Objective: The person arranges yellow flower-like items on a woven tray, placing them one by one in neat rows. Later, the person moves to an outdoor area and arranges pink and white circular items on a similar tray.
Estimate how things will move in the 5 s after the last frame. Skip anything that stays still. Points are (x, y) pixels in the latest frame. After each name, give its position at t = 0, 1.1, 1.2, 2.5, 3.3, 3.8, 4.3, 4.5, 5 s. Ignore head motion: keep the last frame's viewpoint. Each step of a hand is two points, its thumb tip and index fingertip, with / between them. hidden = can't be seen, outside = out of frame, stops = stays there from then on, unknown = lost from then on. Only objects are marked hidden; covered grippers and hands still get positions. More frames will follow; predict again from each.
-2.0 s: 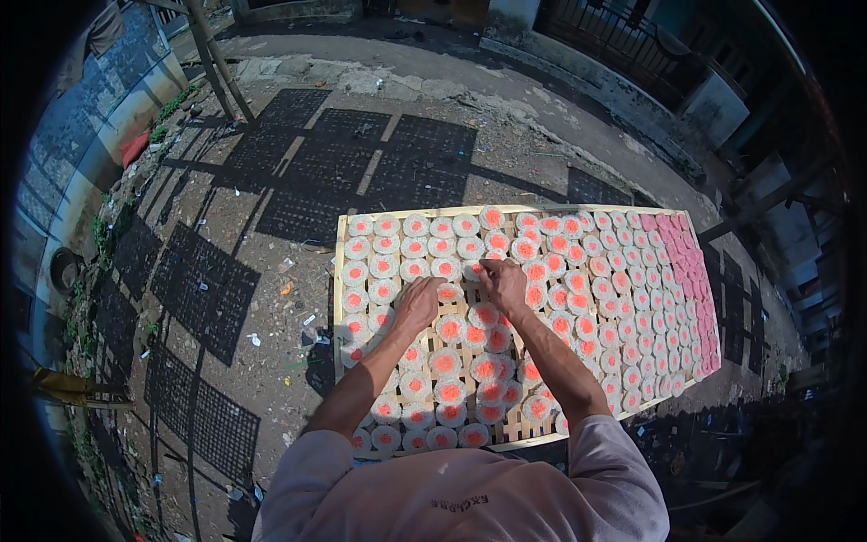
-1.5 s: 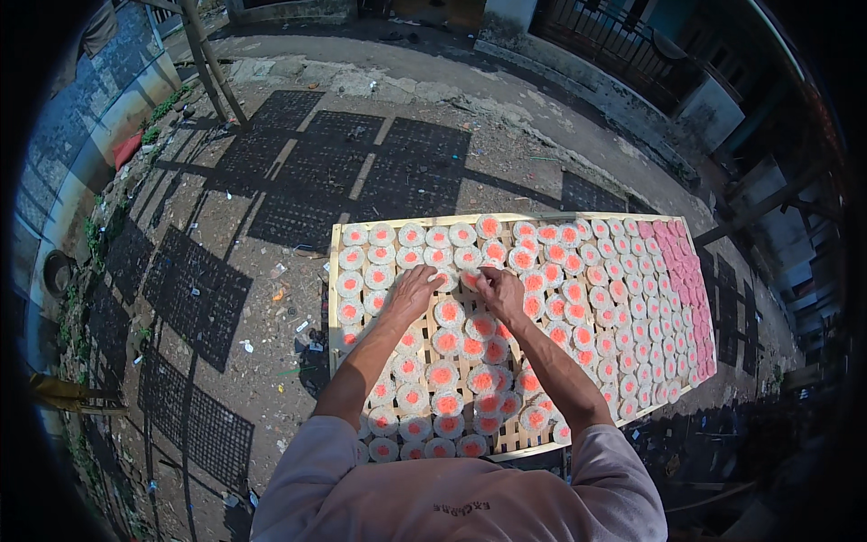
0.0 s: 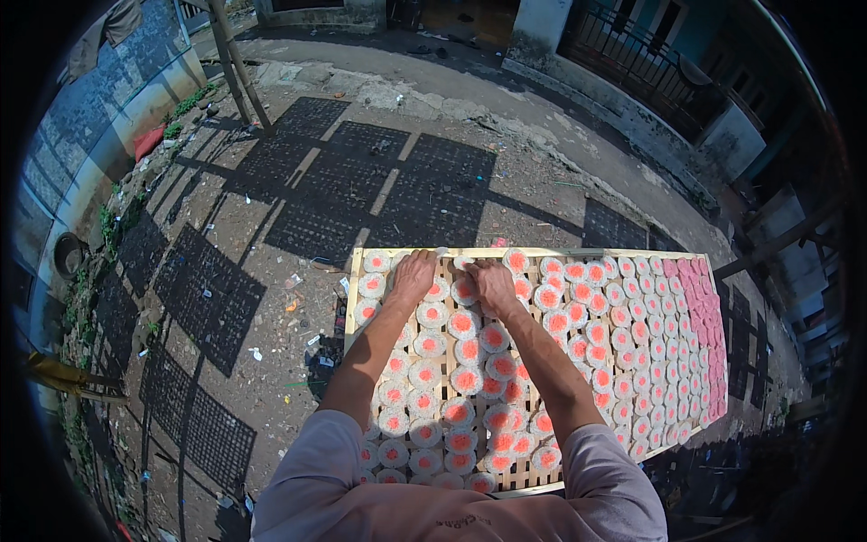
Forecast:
left hand: (437, 266)/(430, 258) (383, 271)/(380, 257) (384, 270)/(380, 257) (371, 297)/(363, 288) (400, 340)/(390, 320) (388, 316)/(382, 313) (397, 361)/(386, 349) (403, 368)/(396, 351) (396, 401)/(388, 366)
right hand: (468, 278)/(470, 265) (416, 296)/(412, 287) (414, 294)/(411, 286) (418, 295)/(427, 293) (433, 346)/(436, 330) (438, 325)/(445, 317) (418, 374)/(429, 363) (436, 352)/(444, 345) (416, 385)/(425, 375)

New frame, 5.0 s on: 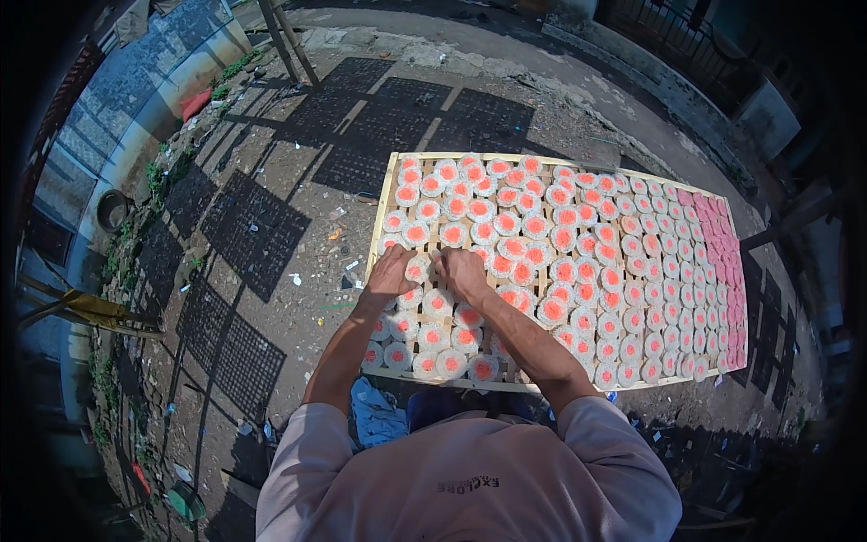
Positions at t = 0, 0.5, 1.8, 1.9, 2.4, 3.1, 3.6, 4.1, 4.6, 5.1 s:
white cracker with orange center: (427, 366) (427, 366) (440, 368) (438, 369) (436, 363) (423, 325) (423, 325) (423, 325) (423, 325) hidden
left hand: (417, 285)/(414, 252) (407, 250)/(407, 257) (413, 334)/(422, 311) (412, 331)/(421, 310) (415, 329)/(418, 321) (391, 339)/(386, 315) (387, 320)/(389, 309) (382, 334)/(380, 315) (377, 375)/(378, 348) (376, 351)/(377, 342)
right hand: (436, 267)/(446, 261) (434, 310)/(444, 296) (448, 377)/(459, 351) (454, 370)/(461, 350) (434, 377)/(443, 362) (400, 365)/(413, 349) (463, 350)/(476, 338) (469, 346)/(484, 341) (547, 374)/(556, 372) (395, 338)/(398, 321)

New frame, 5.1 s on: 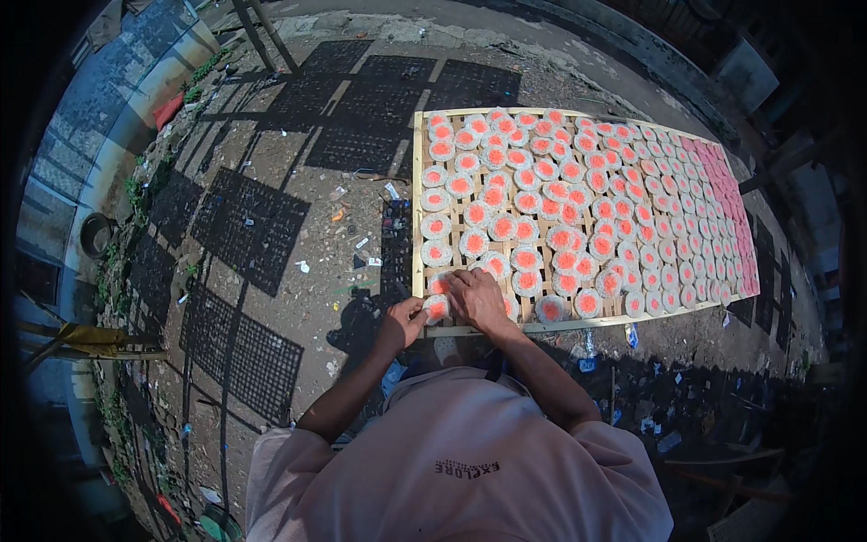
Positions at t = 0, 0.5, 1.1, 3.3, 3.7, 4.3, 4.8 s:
white cracker with orange center: hidden hidden hidden (684, 300) (673, 301) (672, 296) (651, 305)
left hand: (429, 315)/(427, 306) (432, 312)/(424, 297) (426, 238)/(437, 227) (799, 329)/(817, 304) (659, 323)/(665, 305) (647, 299)/(647, 287) (621, 319)/(622, 300)
right hand: (451, 296)/(452, 278) (437, 267)/(445, 249) (448, 224)/(447, 208) (680, 325)/(689, 313) (674, 312)/(677, 299) (677, 292)/(675, 277) (636, 294)/(635, 280)

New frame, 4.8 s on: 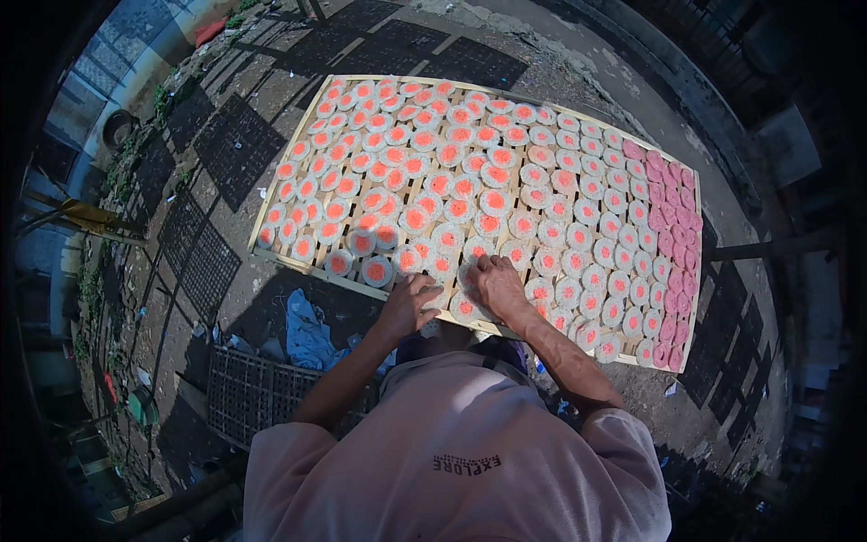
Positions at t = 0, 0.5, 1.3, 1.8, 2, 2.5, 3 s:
white cracker with orange center: (465, 308) (465, 308) (465, 308) (467, 293) (463, 301) (494, 302) (493, 309)
left hand: (435, 310)/(441, 290) (431, 275)/(440, 261) (444, 249)/(446, 228) (440, 261)/(446, 248) (439, 252)/(443, 239) (473, 299)/(483, 275) (497, 286)/(493, 275)
right hand: (472, 293)/(477, 276) (489, 267)/(487, 252) (481, 279)/(488, 259) (474, 306)/(478, 289) (473, 301)/(475, 286) (497, 313)/(510, 294) (538, 318)/(555, 307)

